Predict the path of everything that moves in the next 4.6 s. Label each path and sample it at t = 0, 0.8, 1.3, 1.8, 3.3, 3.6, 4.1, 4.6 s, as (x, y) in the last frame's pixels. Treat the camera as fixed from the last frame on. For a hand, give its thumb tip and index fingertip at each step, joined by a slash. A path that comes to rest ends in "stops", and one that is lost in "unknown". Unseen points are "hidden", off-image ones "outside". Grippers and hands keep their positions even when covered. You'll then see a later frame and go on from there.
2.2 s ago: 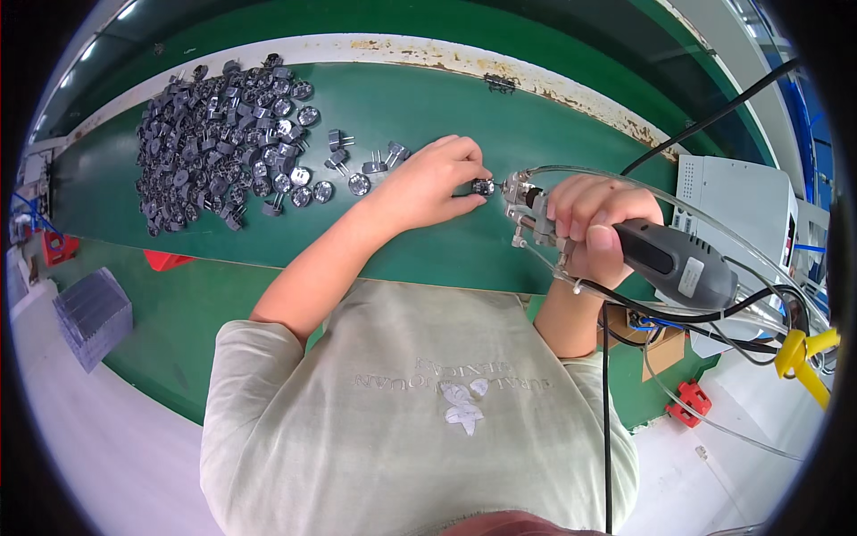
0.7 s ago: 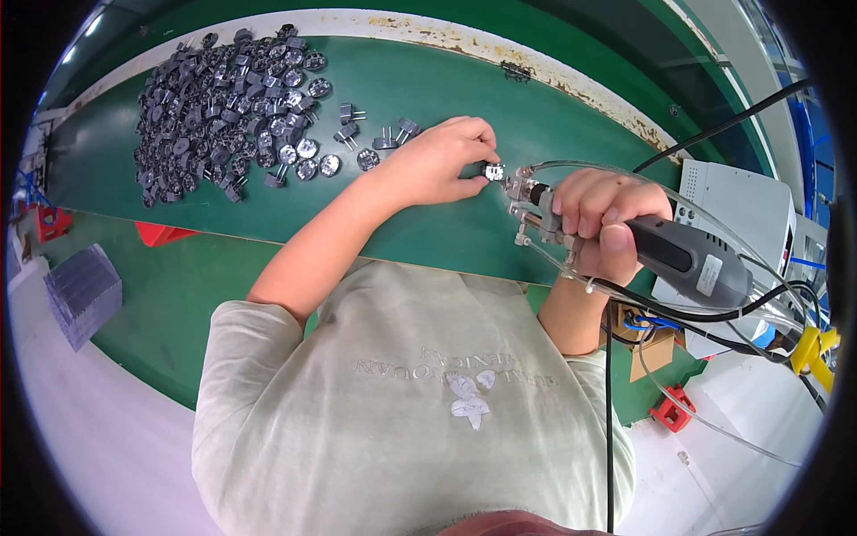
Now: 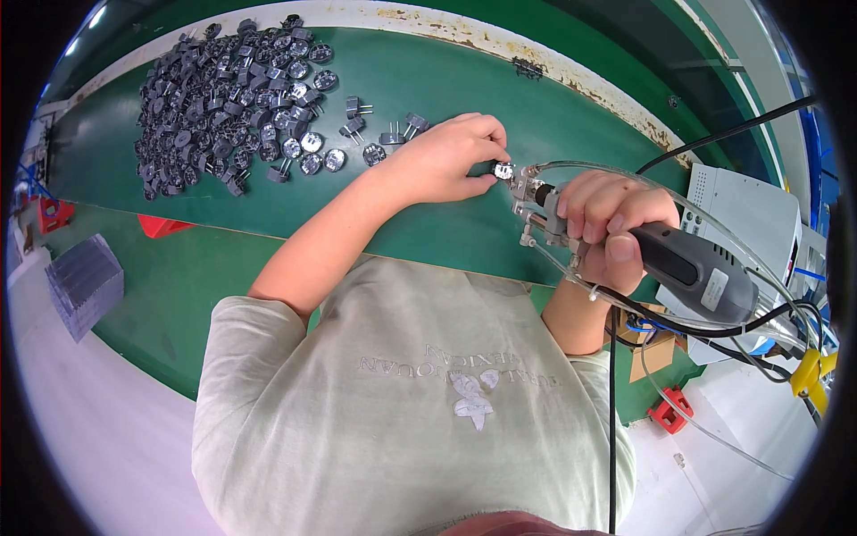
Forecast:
gray electric screwdriver: (663, 251) (691, 288) (683, 267) (682, 268) (666, 257) (658, 244) (692, 290) (669, 253)
black round plug insert: (500, 169) (497, 166) outside outside outside outside outside hidden
black round plug insert: (416, 123) (416, 123) (455, 139) (492, 155) (499, 170) stops
right hand: (608, 246)/(620, 223) (646, 302)/(656, 252) (631, 258)/(651, 229) (640, 269)/(648, 232) (623, 246)/(626, 223) (573, 205)/(600, 207) (654, 294)/(660, 258) (621, 252)/(625, 223)

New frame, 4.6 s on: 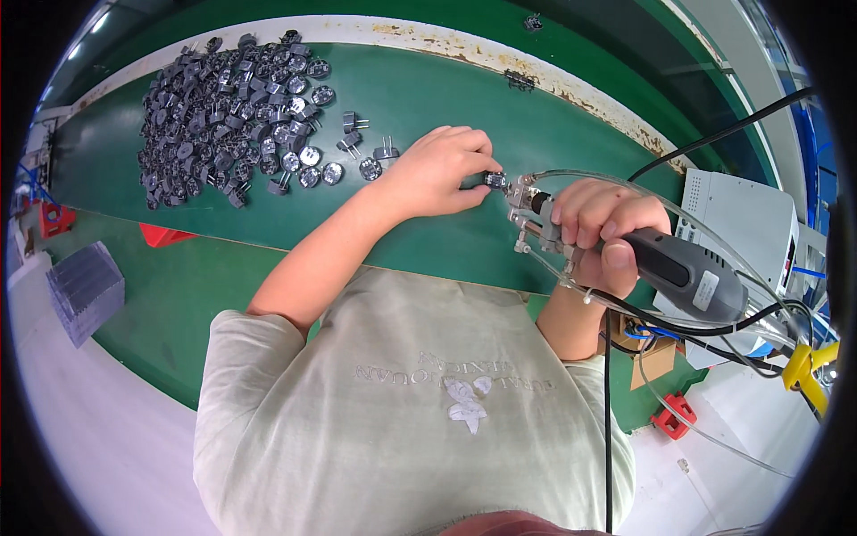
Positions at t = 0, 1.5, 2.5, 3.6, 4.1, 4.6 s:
gray electric screwdriver: (656, 256) (648, 265) (653, 293) (646, 264) (624, 258) (689, 294)
black round plug insert: (494, 180) (496, 179) (500, 179) (496, 182) (496, 184) outside
left hand: (479, 190)/(494, 171) (489, 189)/(496, 169) (481, 191)/(479, 185) (480, 192)/(492, 174) (482, 195)/(496, 179) outside
right hand: (608, 257)/(613, 229) (598, 282)/(606, 240) (606, 330)/(616, 267) (598, 275)/(603, 241) (546, 239)/(567, 228) (646, 300)/(653, 253)

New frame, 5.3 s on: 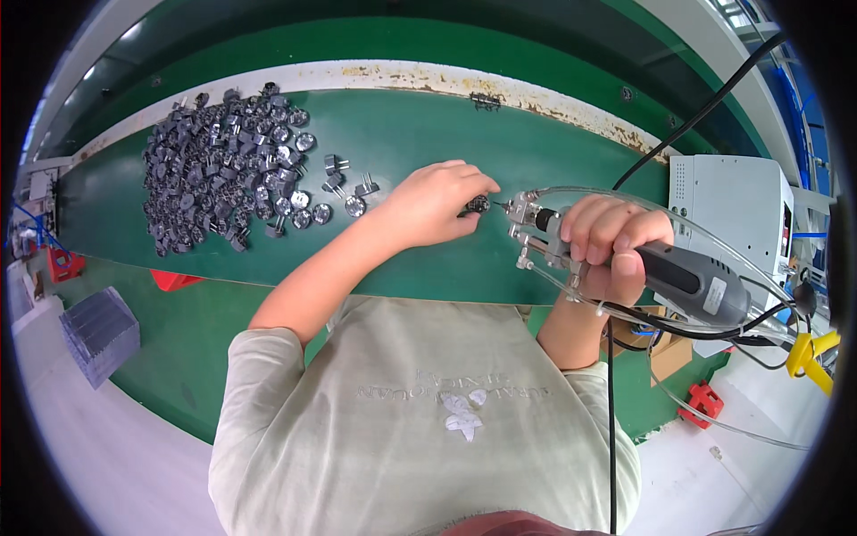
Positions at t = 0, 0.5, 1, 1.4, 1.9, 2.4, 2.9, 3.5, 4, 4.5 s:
gray electric screwdriver: (660, 267) (635, 262) (632, 256) (632, 258) (620, 252) (649, 292) (620, 262) (608, 262) (604, 265) (680, 298)
black round plug insert: (478, 204) (478, 204) (479, 204) (478, 204) (480, 204) (480, 202) (480, 204) (481, 204) (481, 206) (441, 81)
left hand: (473, 217)/(492, 192) (468, 217)/(477, 196) (468, 215)/(480, 195) (469, 215)/(479, 195) (470, 217)/(480, 197) (469, 215)/(478, 195) (468, 214)/(478, 196) (470, 215)/(480, 196) (470, 215)/(480, 196) (433, 97)/(435, 77)
right hand: (614, 266)/(623, 245) (581, 258)/(595, 239) (582, 254)/(588, 233) (569, 254)/(587, 232) (537, 234)/(564, 231) (590, 302)/(604, 260) (571, 264)/(574, 241) (547, 274)/(569, 243) (524, 262)/(551, 243) (617, 310)/(639, 264)

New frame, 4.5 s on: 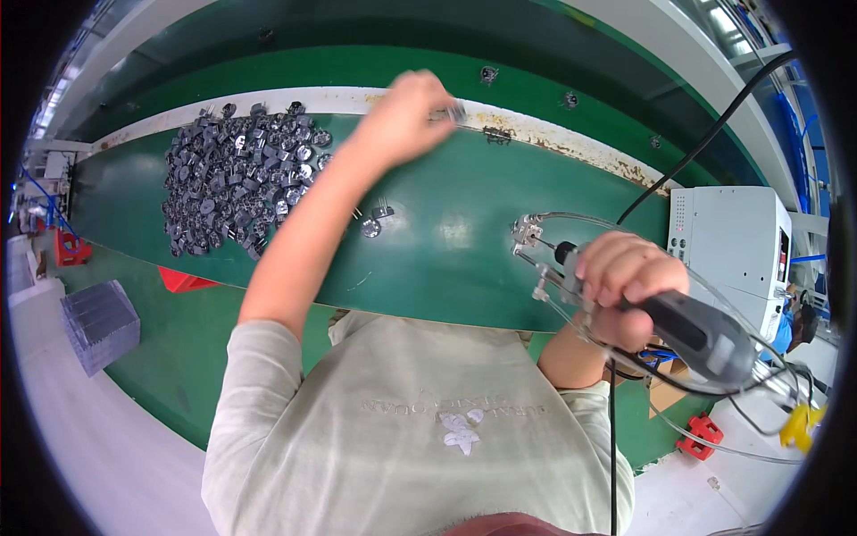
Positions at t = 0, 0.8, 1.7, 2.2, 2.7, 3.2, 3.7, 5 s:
gray electric screwdriver: (667, 314) (650, 286) (619, 267) (603, 262) (618, 281) (612, 279) (601, 283) (658, 288)
black round plug insert: (489, 75) (481, 227) (474, 222) (476, 226) (470, 226) (468, 225) (466, 224) (422, 63)
black round plug insert: (570, 99) (570, 99) (570, 99) (570, 99) (570, 99) hidden hidden (396, 35)
left hand: (446, 129)/(448, 110) (481, 237)/(481, 215) (478, 240)/(482, 223) (476, 241)/(482, 221) (472, 238)/(483, 221) (474, 239)/(484, 222) (474, 239)/(484, 223) (422, 76)/(415, 52)
right hand: (608, 325)/(629, 284) (619, 304)/(618, 268) (579, 271)/(579, 247) (533, 253)/(559, 244) (576, 281)/(575, 262) (569, 282)/(570, 263) (548, 290)/(565, 264) (621, 303)/(624, 260)

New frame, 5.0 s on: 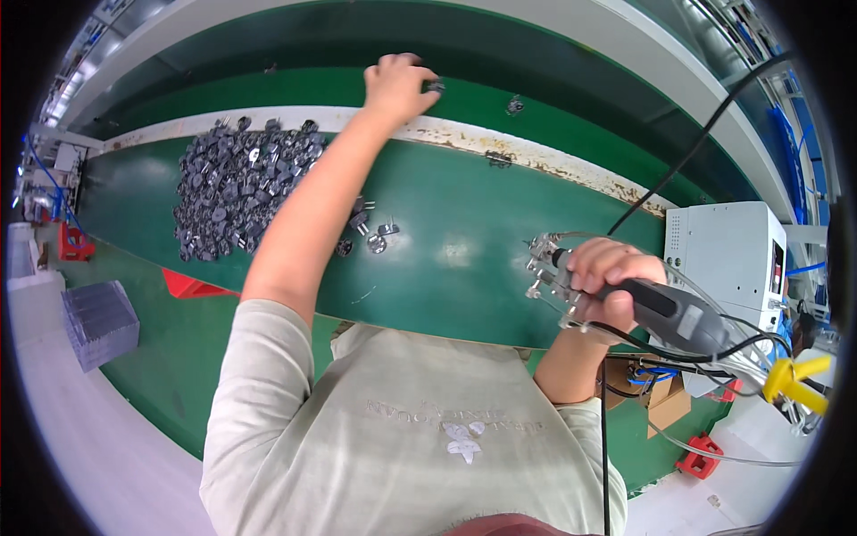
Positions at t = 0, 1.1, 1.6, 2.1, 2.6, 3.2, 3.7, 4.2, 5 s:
gray electric screwdriver: (648, 301) (636, 310) (621, 295) (612, 291) (607, 294) (613, 293) (609, 299) (605, 295) (657, 306)
black round plug insert: (435, 88) (400, 75) hidden hidden hidden hidden hidden hidden hidden
black round plug insert: (514, 105) (473, 230) (491, 249) (489, 248) (488, 247) (487, 248) (485, 248) (483, 247) (481, 107)
black round plug insert: (411, 59) (378, 217) stops
left hand: (433, 100)/(429, 76) (465, 237)/(467, 216) (480, 262)/(489, 243) (481, 261)/(489, 244) (482, 261)/(489, 245) (481, 261)/(489, 244) (482, 261)/(489, 244) (482, 261)/(490, 244) (471, 119)/(476, 98)
right hand: (613, 315)/(617, 277) (596, 321)/(606, 292) (580, 293)/(583, 276) (571, 291)/(577, 273) (566, 293)/(574, 275) (557, 286)/(571, 274) (572, 299)/(571, 281) (565, 299)/(567, 280) (619, 331)/(639, 270)

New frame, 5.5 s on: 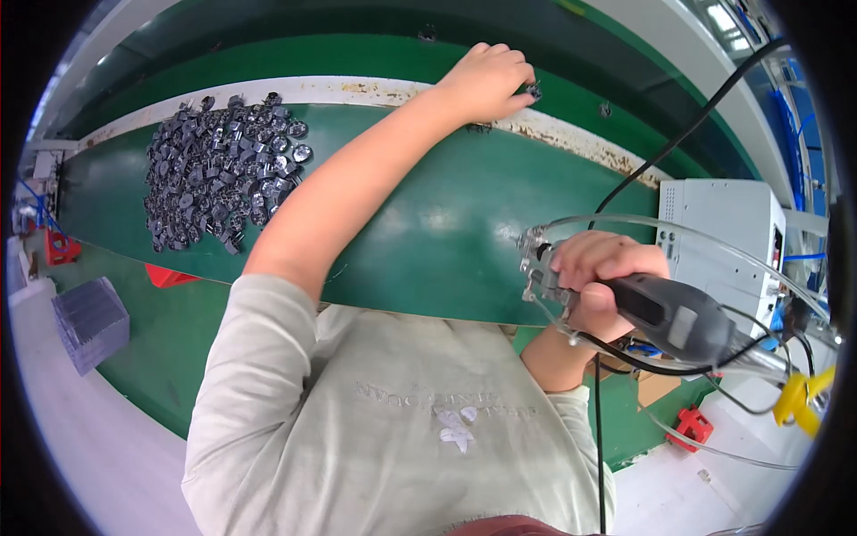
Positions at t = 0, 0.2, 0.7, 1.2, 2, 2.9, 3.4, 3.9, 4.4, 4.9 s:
gray electric screwdriver: (640, 300) (654, 294) (616, 272) (609, 270) (598, 278) (607, 277) (600, 280) (603, 297) (604, 284) (595, 280)
black round plug insert: (532, 91) (484, 195) (457, 219) (459, 221) (460, 222) (461, 220) stops
left hand: (521, 104)/(521, 90) (472, 203)/(475, 182) (458, 234)/(466, 214) unknown
right hand: (568, 289)/(609, 270) (589, 280)/(624, 266) (550, 251)/(584, 244) (555, 252)/(569, 242) (522, 248)/(556, 244) (560, 273)/(564, 255) (550, 275)/(560, 257) (549, 300)/(571, 271) (555, 283)/(566, 261) (542, 281)/(557, 259)

